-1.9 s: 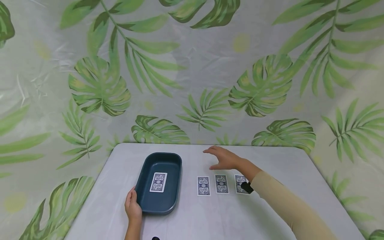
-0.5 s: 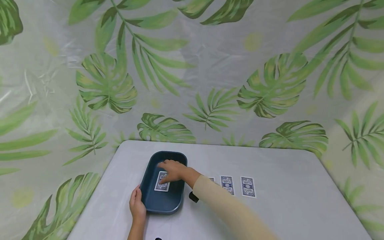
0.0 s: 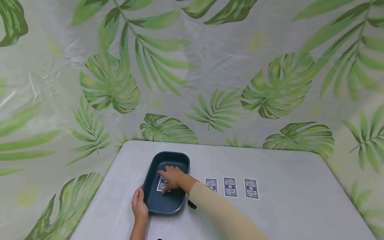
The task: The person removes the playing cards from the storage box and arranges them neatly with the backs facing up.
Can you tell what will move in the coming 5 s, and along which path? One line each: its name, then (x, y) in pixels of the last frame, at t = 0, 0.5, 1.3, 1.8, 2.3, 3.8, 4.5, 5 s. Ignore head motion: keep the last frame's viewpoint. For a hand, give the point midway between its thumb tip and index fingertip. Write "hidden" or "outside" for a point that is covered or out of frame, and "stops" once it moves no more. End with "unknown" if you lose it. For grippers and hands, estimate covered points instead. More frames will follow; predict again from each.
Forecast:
blue-backed playing card: (163, 182) (163, 182) (163, 182) (164, 182) (164, 182) (202, 170) (269, 181) (277, 190)
right hand: (162, 181) (165, 184) (164, 184) (164, 182) (164, 182) (200, 174) (266, 183) (275, 191)

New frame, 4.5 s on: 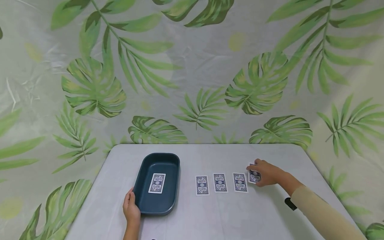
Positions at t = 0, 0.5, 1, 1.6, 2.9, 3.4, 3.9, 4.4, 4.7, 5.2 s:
blue-backed playing card: (255, 174) (263, 181) (266, 183) stops
right hand: (252, 176) (261, 183) (263, 185) (263, 185) (264, 185) (250, 170) (208, 155) (175, 165) (165, 172) (156, 183)

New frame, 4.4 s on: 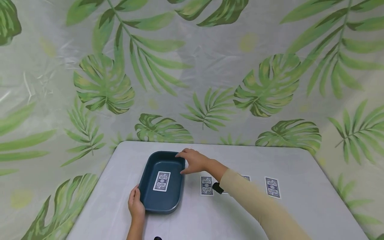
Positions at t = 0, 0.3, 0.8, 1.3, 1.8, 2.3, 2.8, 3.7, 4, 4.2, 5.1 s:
blue-backed playing card: (161, 181) (161, 181) (161, 181) (159, 181) (159, 181) (159, 181) (157, 183) (156, 174) (179, 166) (195, 166) (268, 184)
right hand: (181, 164) (170, 171) (161, 181) (158, 185) (159, 182) (160, 180) (158, 181) (156, 176) (177, 170) (193, 170) (265, 186)

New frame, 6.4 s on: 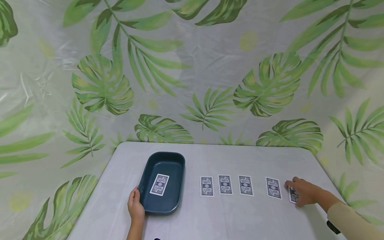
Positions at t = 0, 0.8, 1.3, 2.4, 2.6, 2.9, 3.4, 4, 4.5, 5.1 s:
right hand: (291, 195) (291, 195) (290, 195) (228, 147) (207, 149) (182, 157) (160, 179) (157, 187) stops

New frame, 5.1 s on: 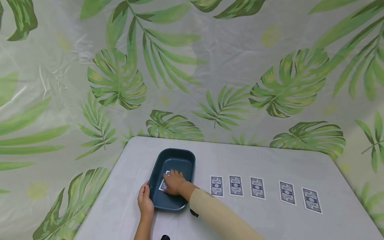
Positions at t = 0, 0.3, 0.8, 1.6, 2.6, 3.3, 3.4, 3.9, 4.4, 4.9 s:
blue-backed playing card: (166, 182) (165, 182) (165, 183) (165, 183) (228, 167) (333, 200) (341, 205) (342, 211) stops
right hand: (167, 183) (166, 183) (166, 182) (165, 187) (228, 172) (327, 201) (336, 207) (338, 214) (336, 214) (334, 210)

